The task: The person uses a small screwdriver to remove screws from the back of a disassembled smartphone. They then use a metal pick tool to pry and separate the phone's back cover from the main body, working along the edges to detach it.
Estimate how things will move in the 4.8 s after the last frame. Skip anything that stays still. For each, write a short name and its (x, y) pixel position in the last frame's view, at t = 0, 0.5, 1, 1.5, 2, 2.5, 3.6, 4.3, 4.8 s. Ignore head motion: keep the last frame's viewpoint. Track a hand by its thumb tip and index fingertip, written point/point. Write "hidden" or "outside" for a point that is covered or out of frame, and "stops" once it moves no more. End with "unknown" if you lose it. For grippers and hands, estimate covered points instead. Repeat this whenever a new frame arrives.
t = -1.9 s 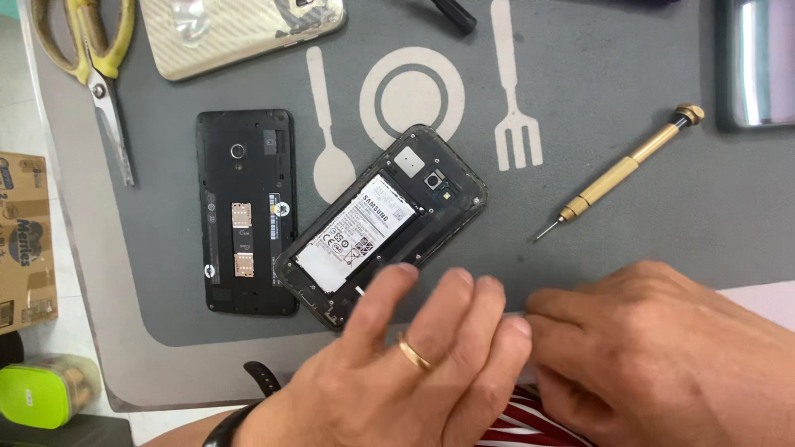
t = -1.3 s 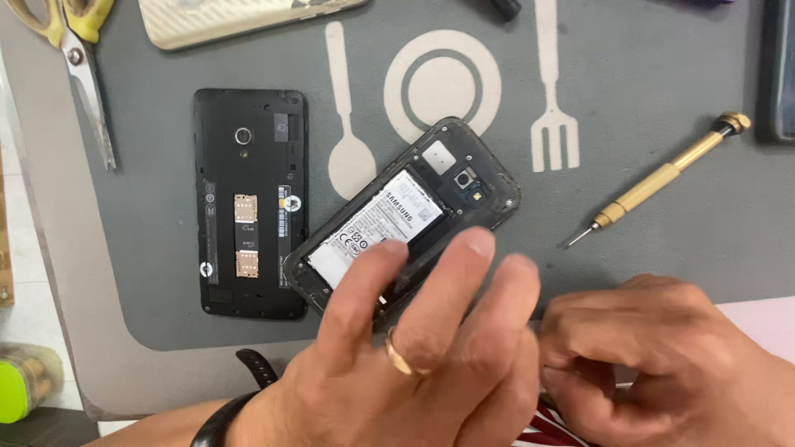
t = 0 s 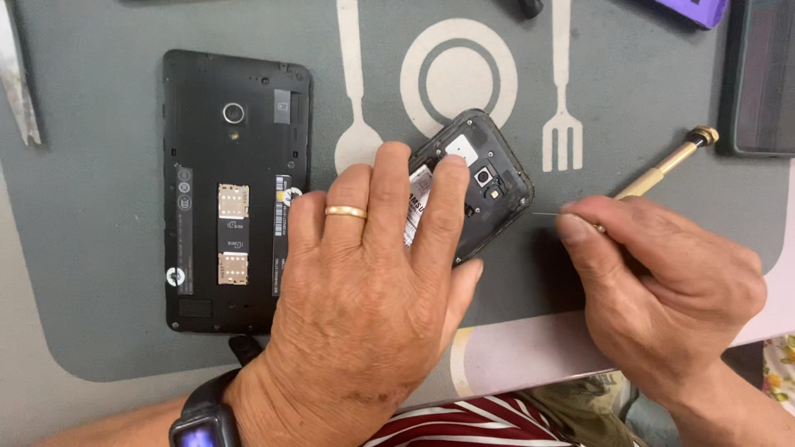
Samsung phone with exposed battery: (416, 214) (420, 213) (420, 215) (418, 218) (425, 214) (430, 214) (436, 217) (442, 212) (443, 214)
thin metal pin pick: (563, 217) (554, 208) (549, 210) (537, 211) (549, 199) (561, 203) (542, 210) (549, 203) (550, 206)
left hand: (473, 259)/(452, 162) (459, 247)/(473, 167) (462, 229)/(480, 169) (465, 217)/(481, 165) (449, 219)/(492, 165) (474, 214)/(488, 162) (459, 219)/(504, 175) (474, 217)/(508, 177) (469, 216)/(501, 176)
right hand: (574, 208)/(569, 216) (564, 204)/(557, 212) (561, 209)/(553, 211) (554, 219)/(549, 218) (564, 199)/(558, 200) (576, 204)/(568, 207) (562, 210)/(560, 225) (572, 203)/(568, 210) (562, 207)/(560, 211)

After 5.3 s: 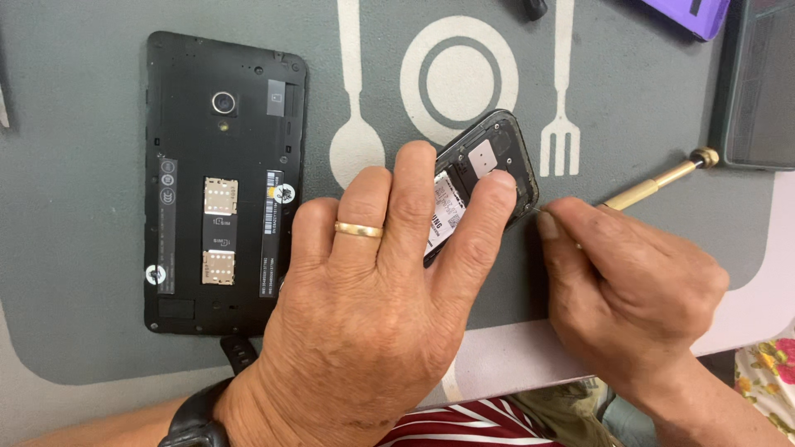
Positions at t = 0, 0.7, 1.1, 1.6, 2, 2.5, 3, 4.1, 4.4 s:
left hand: (452, 221)/(493, 175) (455, 220)/(498, 176) (452, 220)/(496, 177) (458, 220)/(499, 176) (459, 219)/(503, 180) (464, 223)/(503, 180) stops
right hand: (552, 210)/(549, 215) (551, 214)/(546, 219) (549, 216)/(547, 216) (550, 211)/(547, 222) (549, 211)/(548, 228) (548, 216)/(547, 227) (551, 212)/(548, 227) (554, 213)/(552, 225) (554, 211)/(553, 232)

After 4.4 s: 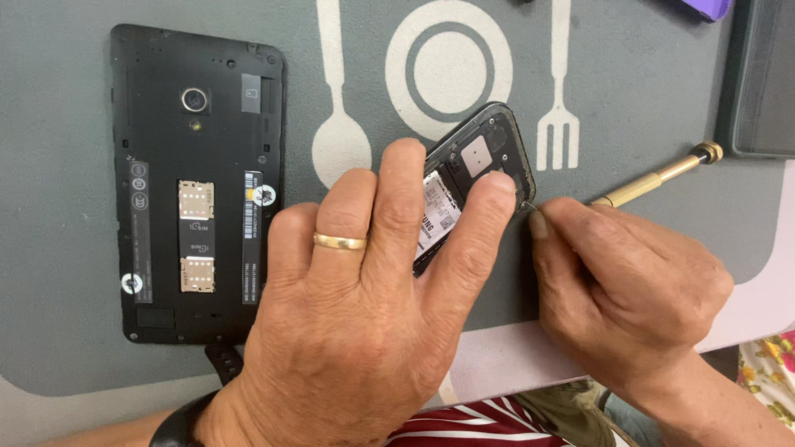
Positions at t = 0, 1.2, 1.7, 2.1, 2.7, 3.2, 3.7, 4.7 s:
Samsung phone with exposed battery: (422, 215) (420, 214) (419, 215) (421, 214) (422, 216) (427, 215) (416, 210) (414, 199)
thin metal pin pick: (533, 207) (533, 207) (532, 208) (529, 210) (529, 206) (529, 205) (548, 201) hidden
left hand: (454, 221)/(492, 176) (454, 225)/(491, 175) (457, 226)/(492, 177) (457, 226)/(491, 177) (459, 227)/(493, 179) (465, 236)/(499, 175) (473, 215)/(484, 173) (463, 236)/(455, 143)
right hand: (551, 204)/(549, 225) (549, 209)/(548, 224) (547, 209)/(543, 221) (547, 209)/(546, 233) (542, 206)/(544, 224) (551, 202)/(556, 251) (562, 203)/(556, 212) (755, 201)/(729, 164)

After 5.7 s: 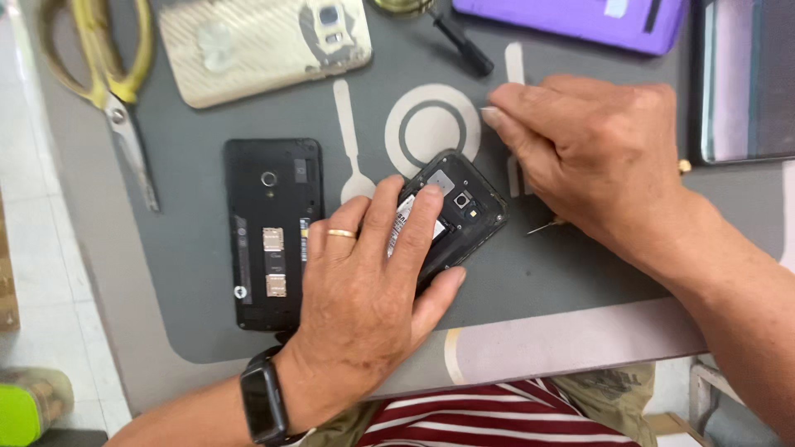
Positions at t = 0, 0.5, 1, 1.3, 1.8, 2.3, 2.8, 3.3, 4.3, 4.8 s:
Samsung phone with exposed battery: (422, 226) (424, 228) (429, 226) (432, 226) (436, 226) (424, 228) (411, 246) stops
left hand: (461, 263)/(432, 193) (454, 275)/(428, 199) (453, 285)/(418, 204) (453, 283)/(419, 200) (451, 281)/(411, 203) (460, 295)/(415, 200) outside outside outside outside
right hand: (496, 100)/(501, 115) outside outside outside outside (664, 183)/(644, 137) (649, 231)/(617, 196) (663, 230)/(646, 210) (688, 162)/(717, 102) outside

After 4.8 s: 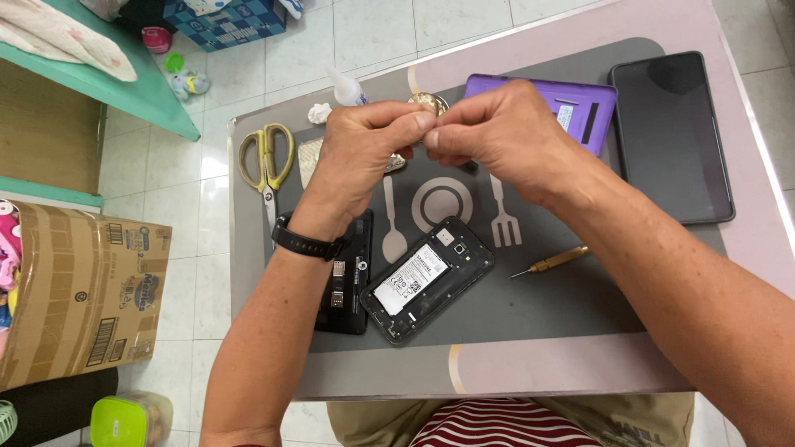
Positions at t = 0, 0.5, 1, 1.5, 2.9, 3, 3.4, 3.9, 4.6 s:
gold precision screwdriver: (551, 262) (551, 262) (551, 262) (551, 262) (579, 259) (580, 259) (565, 252) (525, 252) (507, 248)
left hand: (429, 119)/(434, 116) (414, 122)/(425, 139) (394, 100)/(398, 117) (406, 101)/(410, 114) (487, 302)/(427, 239) (487, 303)/(427, 240) (482, 295)/(423, 238) stops
right hand: (428, 141)/(424, 140) (442, 145)/(462, 167) (566, 251)/(566, 224) (587, 262)/(600, 234) unknown

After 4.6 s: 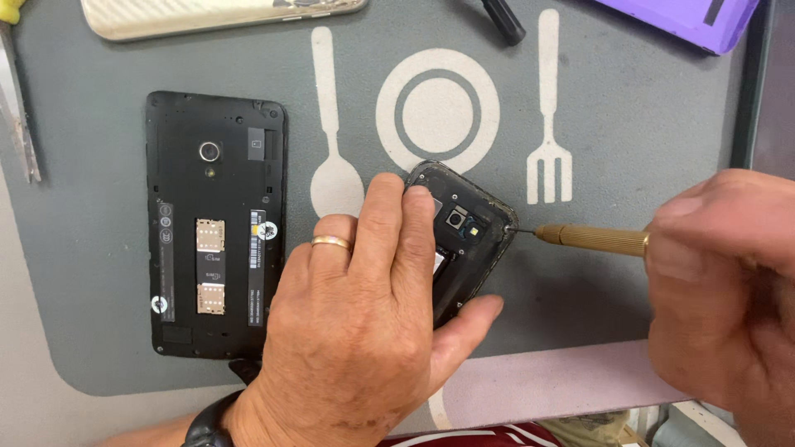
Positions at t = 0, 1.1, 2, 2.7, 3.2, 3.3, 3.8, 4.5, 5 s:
Samsung phone with exposed battery: (425, 261) (414, 255) (411, 257) (405, 257) (416, 265) (409, 265) (407, 254) (402, 264) (407, 266)
gold precision screwdriver: (615, 241) (582, 244) (575, 249) (617, 240) (541, 242) (528, 238) (505, 241) (488, 261) (484, 302)
left hand: (497, 288)/(415, 192) (456, 272)/(388, 200) (460, 278)/(389, 190) (444, 262)/(389, 194) (468, 282)/(395, 196) (472, 276)/(391, 194) (444, 246)/(392, 190) (453, 254)/(388, 204) (471, 280)/(381, 209)
right hand: (662, 230)/(670, 253) (637, 220)/(591, 207) (640, 237)/(599, 196) (667, 204)/(655, 194) (669, 288)/(665, 303) (697, 241)/(699, 274) (576, 302)/(740, 270) (607, 261)/(695, 297) (626, 294)/(597, 267)

